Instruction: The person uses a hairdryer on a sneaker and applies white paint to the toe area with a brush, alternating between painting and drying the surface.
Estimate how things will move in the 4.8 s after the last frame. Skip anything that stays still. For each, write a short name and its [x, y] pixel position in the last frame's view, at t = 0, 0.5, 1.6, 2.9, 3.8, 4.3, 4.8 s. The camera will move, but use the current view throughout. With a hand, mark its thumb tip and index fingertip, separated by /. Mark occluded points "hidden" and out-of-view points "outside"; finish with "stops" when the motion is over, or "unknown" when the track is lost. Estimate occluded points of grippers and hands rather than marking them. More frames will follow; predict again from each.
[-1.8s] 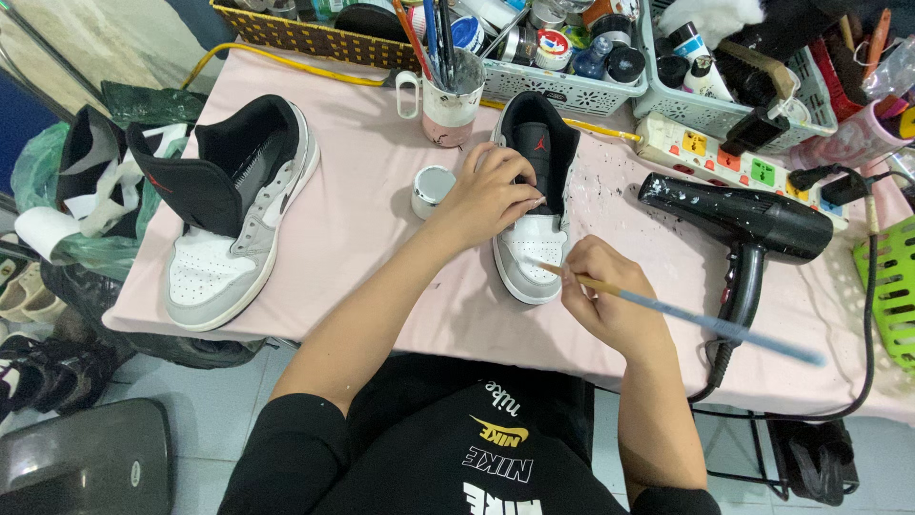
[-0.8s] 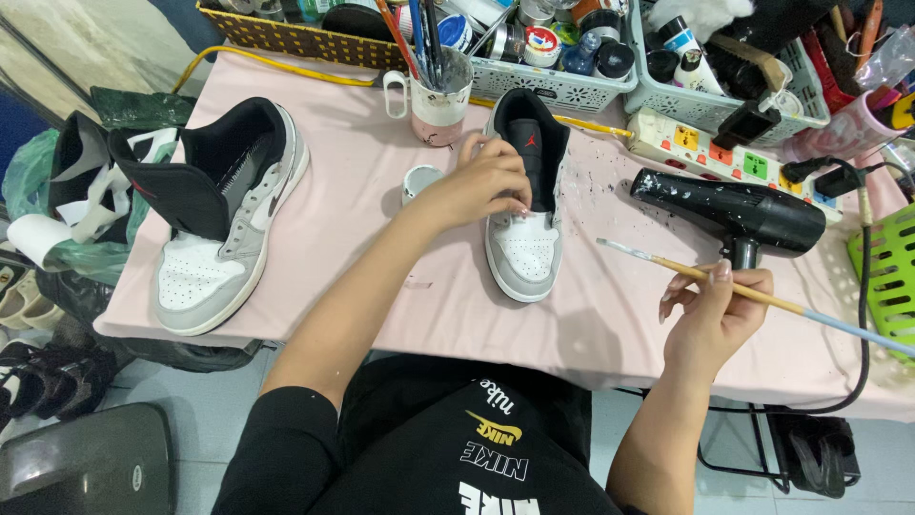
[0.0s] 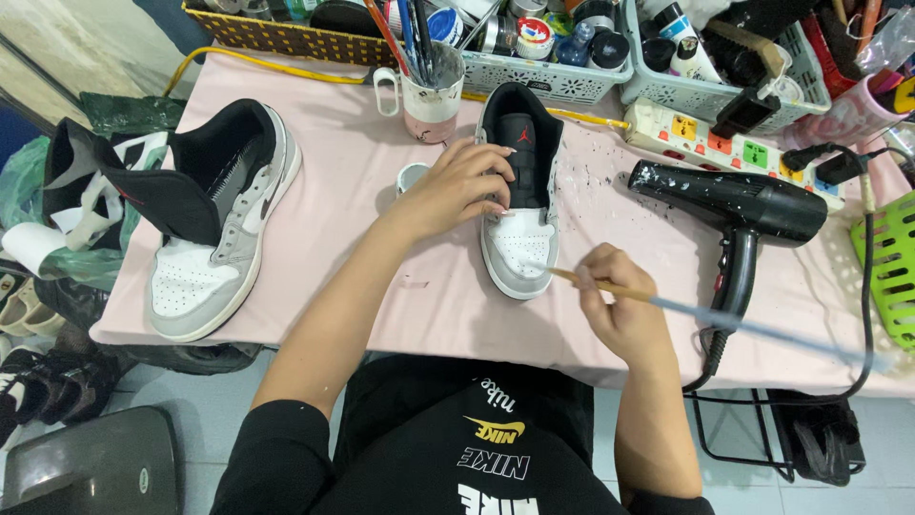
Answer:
grey and white sneaker: [519, 190] [517, 189] [552, 189] [545, 187] stops
long blue and wood paintbrush: [692, 310] [677, 323] [758, 290] [734, 328] [712, 326] stops
left hand: [501, 221]/[500, 205] [503, 223]/[499, 205] [570, 209]/[559, 196] [554, 215]/[544, 202] stops
right hand: [582, 271]/[594, 277] [568, 282]/[583, 285] [650, 244]/[664, 255] [628, 253]/[638, 275] [616, 252]/[624, 274] [609, 256]/[622, 269] [600, 254]/[615, 273]

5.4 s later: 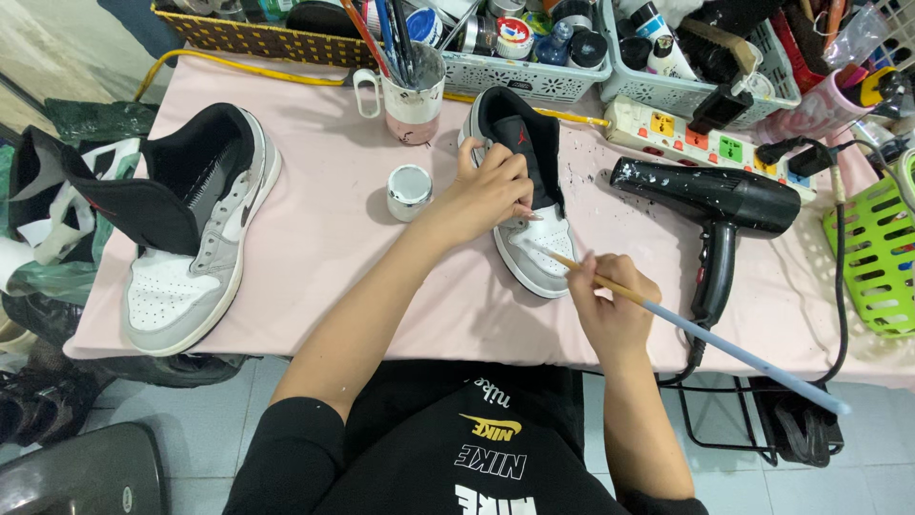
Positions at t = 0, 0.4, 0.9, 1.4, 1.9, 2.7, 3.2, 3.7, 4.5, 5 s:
long blue and wood paintbrush: [679, 322] [680, 326] [721, 336] [725, 330] [693, 322] [706, 298] [717, 318] [714, 287] [687, 290] [637, 299]
left hand: [531, 222]/[517, 206] [530, 225]/[518, 209] [527, 224]/[514, 210] [524, 226]/[513, 211] [524, 227]/[511, 212] [518, 224]/[506, 211] [520, 224]/[507, 210] [519, 196]/[512, 191] [510, 192]/[508, 186] [511, 191]/[508, 185]
right hand: [586, 258]/[599, 278] [586, 264]/[598, 281] [614, 271]/[628, 293] [609, 267]/[623, 285] [593, 272]/[609, 285] [604, 255]/[620, 272] [602, 262]/[616, 264] [597, 252]/[607, 256] [580, 254]/[591, 260] [559, 257]/[573, 257]

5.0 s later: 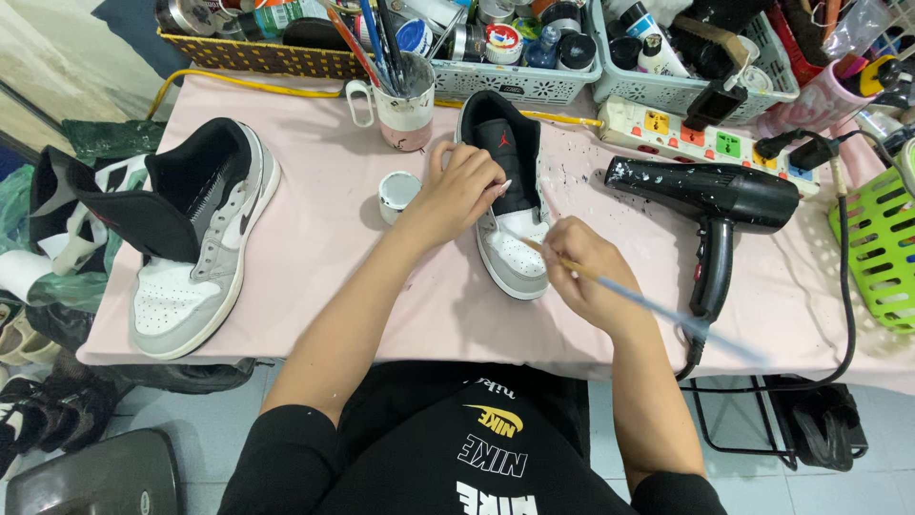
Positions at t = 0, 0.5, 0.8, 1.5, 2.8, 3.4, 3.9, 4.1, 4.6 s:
long blue and wood paintbrush: [626, 293] [628, 295] [630, 297] [634, 309] [698, 293] [672, 279] [658, 277] [689, 272] [696, 269]
right hand: [548, 254]/[561, 253] [542, 258]/[556, 260] [549, 262]/[564, 262] [547, 271]/[560, 268] [582, 271]/[595, 272] [578, 244]/[588, 249] [572, 239]/[587, 246] [583, 236]/[593, 245] [589, 239]/[597, 249]

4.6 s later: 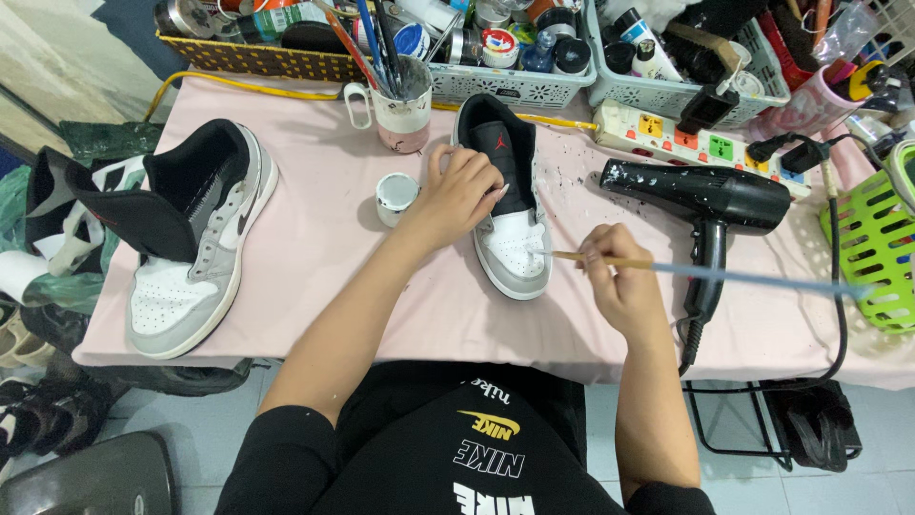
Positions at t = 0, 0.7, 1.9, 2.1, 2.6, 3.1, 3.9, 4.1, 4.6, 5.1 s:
long blue and wood paintbrush: [692, 270] [635, 284] [682, 279] [701, 283] [696, 284] [714, 253] [706, 293] [693, 299] [733, 284] [647, 281]
left hand: [501, 194]/[495, 187] [501, 195]/[494, 187] [502, 200]/[492, 192] [500, 205]/[490, 194] [494, 210]/[484, 195] [494, 212]/[484, 195] [492, 213]/[479, 199] [492, 213]/[479, 199] [492, 212]/[482, 198] [495, 214]/[490, 197]
right hand: [587, 241]/[595, 250] [561, 246]/[572, 251] [582, 251]/[590, 255] [594, 254]/[601, 259] [584, 247]/[592, 254] [613, 229]/[615, 245] [598, 241]/[605, 249] [588, 253]/[598, 259] [647, 237]/[655, 238] [695, 237]/[730, 219]

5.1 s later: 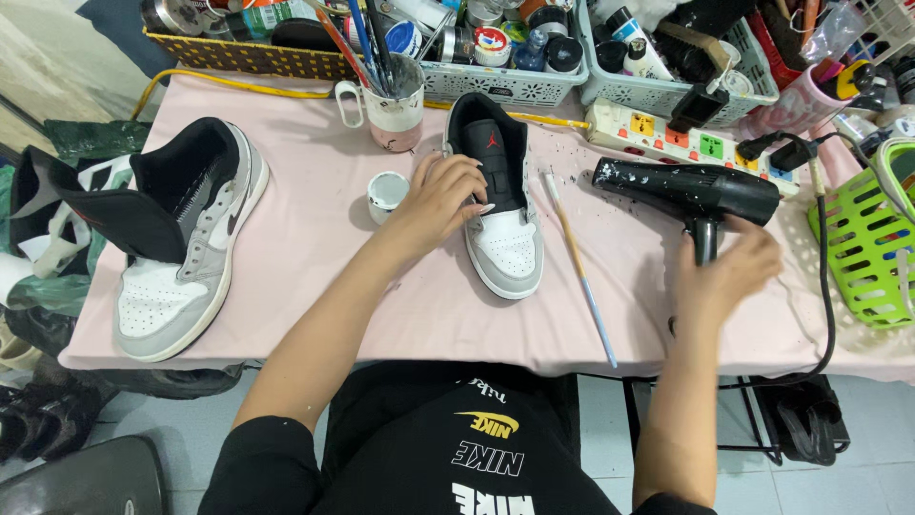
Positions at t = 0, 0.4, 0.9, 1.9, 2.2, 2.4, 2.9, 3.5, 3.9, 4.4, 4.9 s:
black hair dryer: [696, 195] [694, 195] [676, 192] [640, 198] [669, 217] [657, 204] [660, 211] [649, 204] [652, 185] [644, 186] [643, 212]
right hand: [682, 237]/[716, 220] [679, 249]/[692, 244] [705, 258]/[721, 229] [672, 251]/[689, 224] [699, 273]/[719, 254] [682, 259]/[707, 244] [692, 267]/[712, 248] [691, 262]/[706, 237] [689, 245]/[704, 215] [679, 246]/[695, 219] [687, 270]/[702, 235]

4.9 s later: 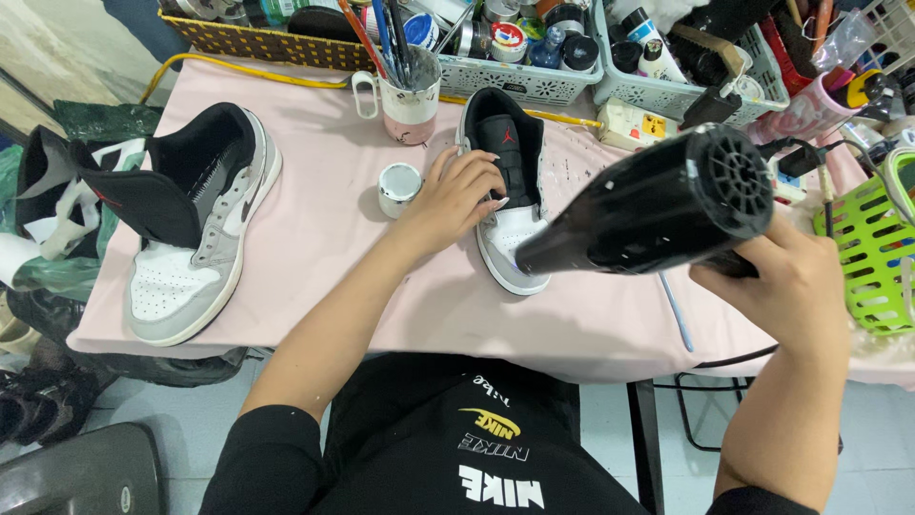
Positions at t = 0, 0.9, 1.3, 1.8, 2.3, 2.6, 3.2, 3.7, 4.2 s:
grey and white sneaker: [508, 190] [514, 191] [511, 188] [494, 184] stops
long blue and wood paintbrush: [663, 279] [663, 279] [663, 279] [663, 279] [648, 248] [654, 231] [580, 246] [553, 298] [554, 286]
black hair dryer: [658, 207] [674, 195] [803, 178] [740, 211] [734, 205] stops
small white paint jar: [399, 189] [399, 189] [399, 189] [399, 189] [399, 189] [399, 189] [432, 202] [438, 210] [442, 209]
left hand: [496, 209]/[497, 192] [555, 272]/[563, 207] [497, 181]/[473, 189] [473, 165]/[454, 178] [426, 156]/[403, 132] [416, 245]/[373, 140] [431, 232]/[432, 167] [431, 238]/[439, 177] [431, 238]/[436, 178]
right hand: [699, 266]/[715, 231] [706, 259]/[724, 222] [768, 249]/[793, 244] [716, 255]/[752, 254] [629, 259]/[642, 231] [637, 249]/[637, 224] [597, 217]/[585, 194] [495, 241]/[500, 238] [487, 237]/[492, 240]

